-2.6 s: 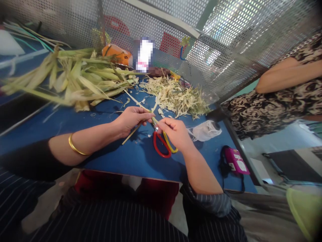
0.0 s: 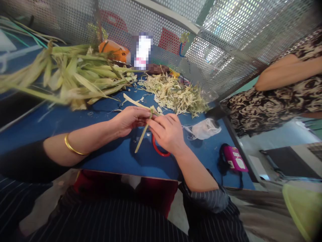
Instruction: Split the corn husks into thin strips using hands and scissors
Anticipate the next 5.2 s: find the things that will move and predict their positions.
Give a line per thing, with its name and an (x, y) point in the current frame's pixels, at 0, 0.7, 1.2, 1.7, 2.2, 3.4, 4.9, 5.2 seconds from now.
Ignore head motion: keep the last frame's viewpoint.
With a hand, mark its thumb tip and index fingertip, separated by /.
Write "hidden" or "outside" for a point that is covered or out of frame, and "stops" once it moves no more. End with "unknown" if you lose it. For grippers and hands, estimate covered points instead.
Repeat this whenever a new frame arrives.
woven corn husk strips: (150, 114) (150, 117) (151, 117) (149, 119) (151, 123) (150, 120) stops
left hand: (152, 115)/(155, 114) (154, 118)/(154, 118) (151, 115)/(153, 113) (154, 116)/(151, 119) (154, 123)/(150, 128) (153, 121)/(153, 120) (152, 116)/(152, 118) (154, 118)/(154, 120)
right hand: (152, 126)/(148, 122) (147, 134)/(143, 136) (154, 121)/(156, 123) (158, 120)/(157, 122) (160, 120)/(156, 123) (145, 134)/(142, 134) (154, 123)/(153, 127) (155, 121)/(153, 119)

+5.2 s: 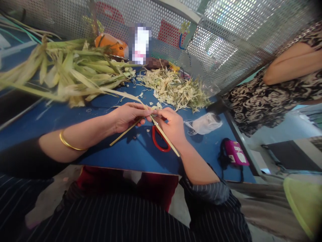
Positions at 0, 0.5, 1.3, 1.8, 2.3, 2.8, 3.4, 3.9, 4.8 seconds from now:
woven corn husk strips: (151, 114) (152, 113) (150, 122) (148, 118) (151, 118) (142, 106) (141, 107) (148, 108) (143, 109)
left hand: (153, 113)/(153, 115) (152, 112)/(155, 113) (153, 120)/(152, 125) (153, 119)/(151, 125) (156, 121)/(151, 128) (142, 101)/(146, 106) (144, 100)/(147, 105) (150, 99)/(153, 108) (143, 101)/(147, 106)
right hand: (155, 117)/(152, 115) (159, 113)/(155, 114) (161, 114)/(163, 120) (146, 107)/(149, 108) (149, 94)/(150, 101) (149, 114)/(146, 114) (136, 124)/(130, 120) (155, 104)/(155, 110) (149, 116)/(144, 114)

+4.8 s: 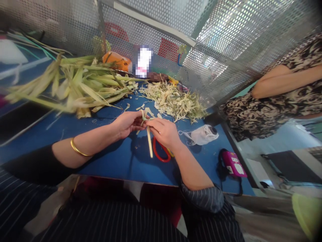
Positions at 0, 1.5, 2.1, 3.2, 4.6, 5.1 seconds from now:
woven corn husk strips: (145, 120) (153, 121) (154, 122) (148, 119) (156, 133) (157, 131)
left hand: (145, 113)/(148, 118) (154, 120)/(153, 124) (156, 125)/(155, 125) (151, 119)/(149, 121) (153, 135)/(157, 137) (158, 136)/(158, 139)
right hand: (150, 127)/(145, 125) (156, 118)/(160, 126) (156, 121)/(159, 128) (174, 111)/(168, 116) (165, 114)/(164, 121) (167, 113)/(164, 118)

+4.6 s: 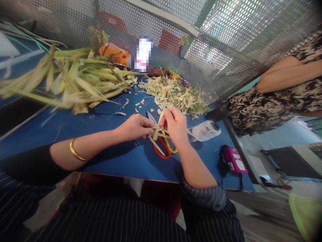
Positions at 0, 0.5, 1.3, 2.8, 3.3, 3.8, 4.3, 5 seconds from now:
woven corn husk strips: (156, 130) (157, 128) (151, 122) (145, 112) (148, 109) (149, 110) (149, 111) (156, 125)
left hand: (153, 131)/(157, 133) (158, 132)/(158, 136) (158, 124)/(154, 127) (149, 110)/(150, 110) (148, 111)/(147, 111) (153, 115)/(147, 114) (153, 116)/(147, 116) (159, 125)/(155, 128)
right hand: (166, 109)/(164, 117) (168, 108)/(164, 114) (162, 113)/(161, 107) (142, 124)/(143, 130) (137, 137)/(141, 142) (153, 118)/(154, 120) (157, 117)/(156, 119) (162, 111)/(161, 115)

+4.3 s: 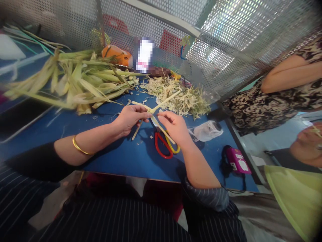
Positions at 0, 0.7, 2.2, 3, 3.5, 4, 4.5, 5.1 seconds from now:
woven corn husk strips: (151, 112) (158, 125) (154, 118) (152, 113) (149, 112) (150, 109) (151, 112) (152, 111)
left hand: (155, 116)/(149, 116) (161, 125)/(157, 128) (158, 116)/(156, 120) (154, 114)/(152, 116) (151, 112)/(147, 113) (152, 111)/(150, 109) (154, 114)/(153, 114) (154, 114)/(153, 114)
right hand: (159, 118)/(158, 119) (164, 111)/(162, 115) (175, 106)/(170, 114) (156, 120)/(157, 115) (156, 123)/(151, 122) (160, 118)/(158, 121) (150, 125)/(152, 131) (161, 118)/(160, 114)

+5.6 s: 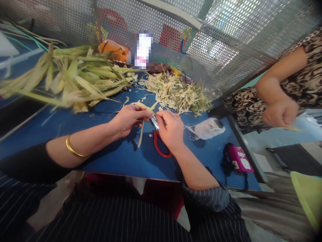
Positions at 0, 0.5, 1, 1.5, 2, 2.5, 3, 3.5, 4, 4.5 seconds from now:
woven corn husk strips: (151, 110) (153, 111) (154, 120) (156, 120) (155, 119) (155, 124) (155, 122) (153, 123) (155, 129) (153, 122)
left hand: (155, 114)/(151, 116) (154, 110)/(151, 115) (159, 120)/(156, 123) (158, 121)/(153, 126) (157, 119)/(151, 127) (158, 127)/(152, 134) (157, 118)/(154, 126) (159, 124)/(152, 128) (159, 132)/(153, 139) (157, 120)/(151, 124)
right hand: (158, 116)/(155, 118) (158, 113)/(155, 117) (159, 113)/(160, 118) (162, 112)/(163, 118) (169, 107)/(166, 115) (153, 117)/(154, 120) (161, 113)/(155, 115) (157, 118)/(155, 121) (154, 118)/(155, 122) (157, 118)/(155, 120)

